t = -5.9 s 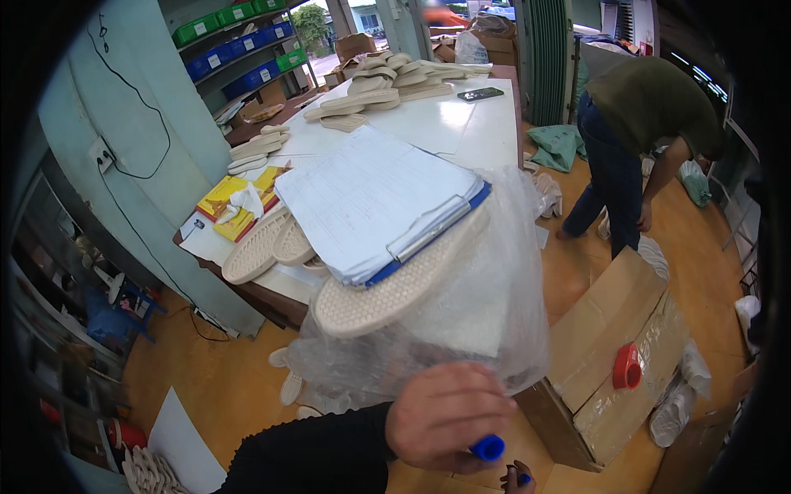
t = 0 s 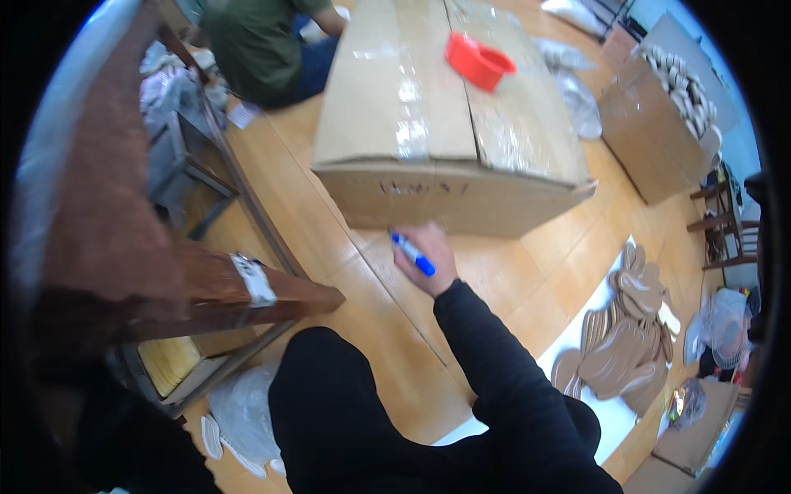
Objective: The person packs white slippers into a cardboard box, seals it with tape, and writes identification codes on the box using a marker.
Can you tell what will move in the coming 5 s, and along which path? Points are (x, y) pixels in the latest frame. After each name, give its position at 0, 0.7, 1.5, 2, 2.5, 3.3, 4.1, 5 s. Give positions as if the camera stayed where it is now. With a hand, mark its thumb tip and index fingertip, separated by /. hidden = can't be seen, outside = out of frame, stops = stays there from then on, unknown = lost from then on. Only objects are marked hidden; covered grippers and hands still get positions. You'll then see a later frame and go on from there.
blue and white marker: (413, 253) (478, 242) hidden hidden hidden (604, 220) (508, 220) (526, 222)
blue clipboard with papers: hidden hidden hidden hidden hidden (459, 294) (415, 308) (426, 307)
right hand: (408, 246)/(410, 231) (459, 248)/(456, 242) unknown

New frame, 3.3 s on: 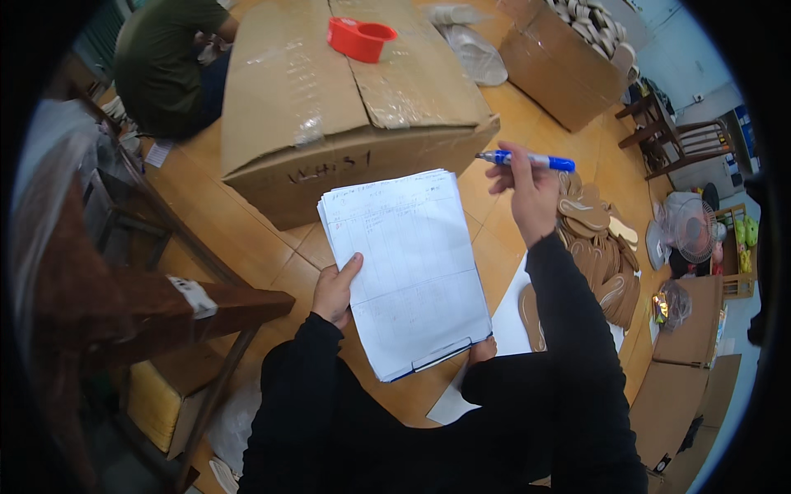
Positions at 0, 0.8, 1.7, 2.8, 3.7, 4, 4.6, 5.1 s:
blue and white marker: (528, 161) (432, 187) (452, 185) (467, 182) (456, 182) (458, 180) (482, 182) (483, 175)
blue clipboard with papers: (405, 272) (368, 297) (379, 293) (378, 287) (376, 284) stops
left hand: (358, 255)/(369, 256) (351, 288)/(351, 300) (361, 282)/(361, 294) (342, 281)/(347, 283) (341, 280)/(344, 279) stops
right hand: (516, 150)/(504, 144) (416, 177)/(424, 164) (431, 170)/(440, 157) (450, 170)/(458, 159) (437, 172)/(447, 158) (438, 168)/(448, 156) (464, 170)/(473, 160) (464, 164)/(473, 154)

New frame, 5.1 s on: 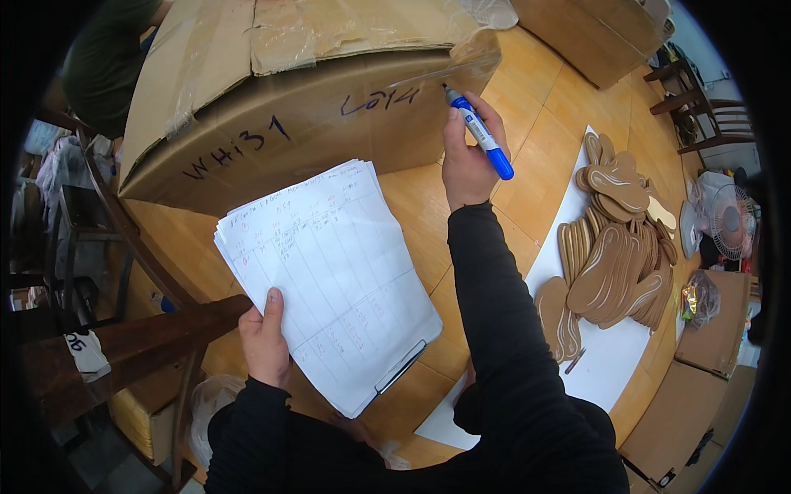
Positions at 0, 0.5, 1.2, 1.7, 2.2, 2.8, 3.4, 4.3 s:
blue and white marker: (480, 132) (467, 143) (451, 164) (326, 194) (317, 192) stops
blue clipboard with papers: (332, 285) (332, 283) (316, 285) (258, 302) (253, 311) stops
left hand: (272, 291)/(288, 286) (270, 289)/(285, 285) (260, 291)/(277, 288) (211, 308)/(229, 302) (209, 318)/(224, 311) stops
right hand: (448, 116)/(462, 101) (442, 124)/(454, 109) (415, 151)/(425, 134) (306, 187)/(306, 168) (300, 187)/(295, 169) stops

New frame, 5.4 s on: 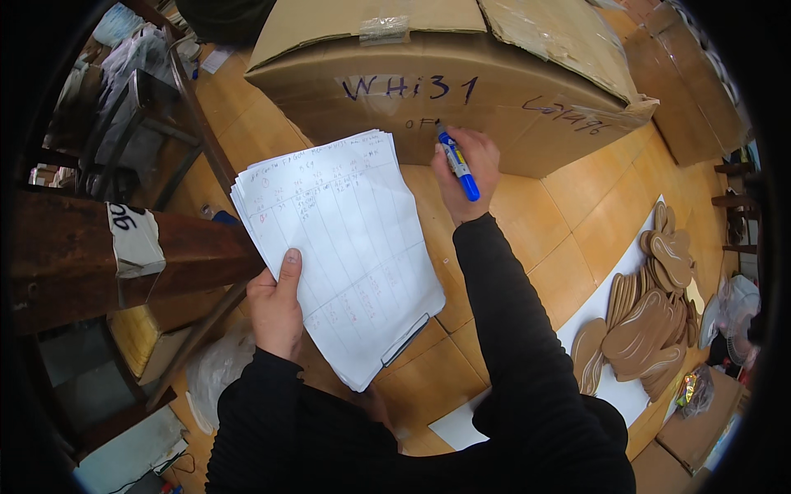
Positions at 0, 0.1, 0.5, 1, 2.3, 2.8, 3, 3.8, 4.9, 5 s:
blue and white marker: (459, 163) (458, 166) (459, 165) (477, 172) (488, 168) (501, 174) (502, 173) hidden (514, 170) (517, 171)
blue clipboard with papers: (342, 256) (344, 256) (347, 254) (359, 246) (368, 245) (371, 243) stops
left hand: (290, 250)/(304, 250) (291, 250)/(305, 251) (295, 249)/(308, 249) (302, 247)/(309, 244) (312, 244)/(322, 246) stops
right hand: (440, 150)/(450, 134) (441, 152)/(451, 135) (446, 152)/(455, 136) (462, 157)/(474, 142) (471, 153)/(485, 139) (483, 158)/(498, 146) (483, 158)/(498, 144) unknown

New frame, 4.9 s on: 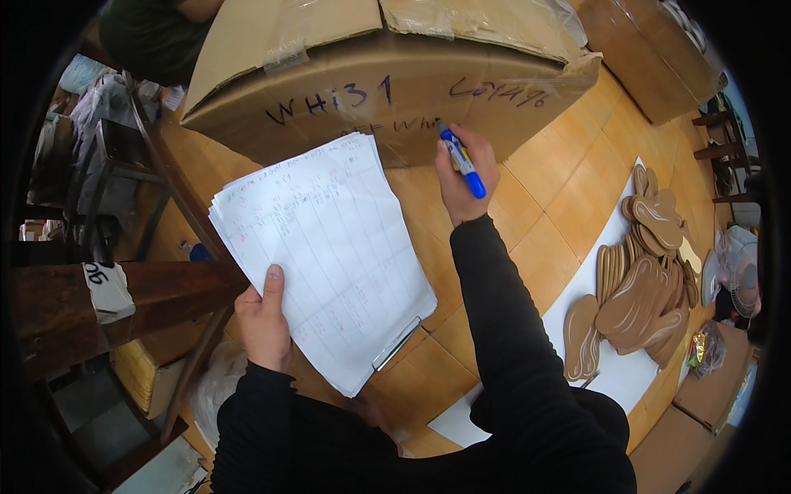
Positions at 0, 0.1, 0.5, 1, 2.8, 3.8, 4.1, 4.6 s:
blue and white marker: (462, 159) (465, 159) (467, 159) (489, 160) (524, 255) (536, 252) (507, 282) (503, 239)
blue clipboard with papers: (326, 258) (328, 258) (329, 259) (331, 259) (471, 279) stops
left hand: (273, 268)/(285, 266) (273, 267)/(286, 266) (275, 266)/(288, 265) (277, 266)/(290, 265) (428, 268)/(410, 277) (175, 260)/(170, 254) (184, 265)/(174, 261) (192, 265)/(178, 268)
right hand: (443, 147)/(454, 133) (446, 146)/(458, 132) (451, 148)/(461, 134) (464, 145)/(477, 133) (503, 261)/(518, 231) (524, 249)/(527, 231) (503, 287)/(495, 265) (498, 263)/(493, 235)

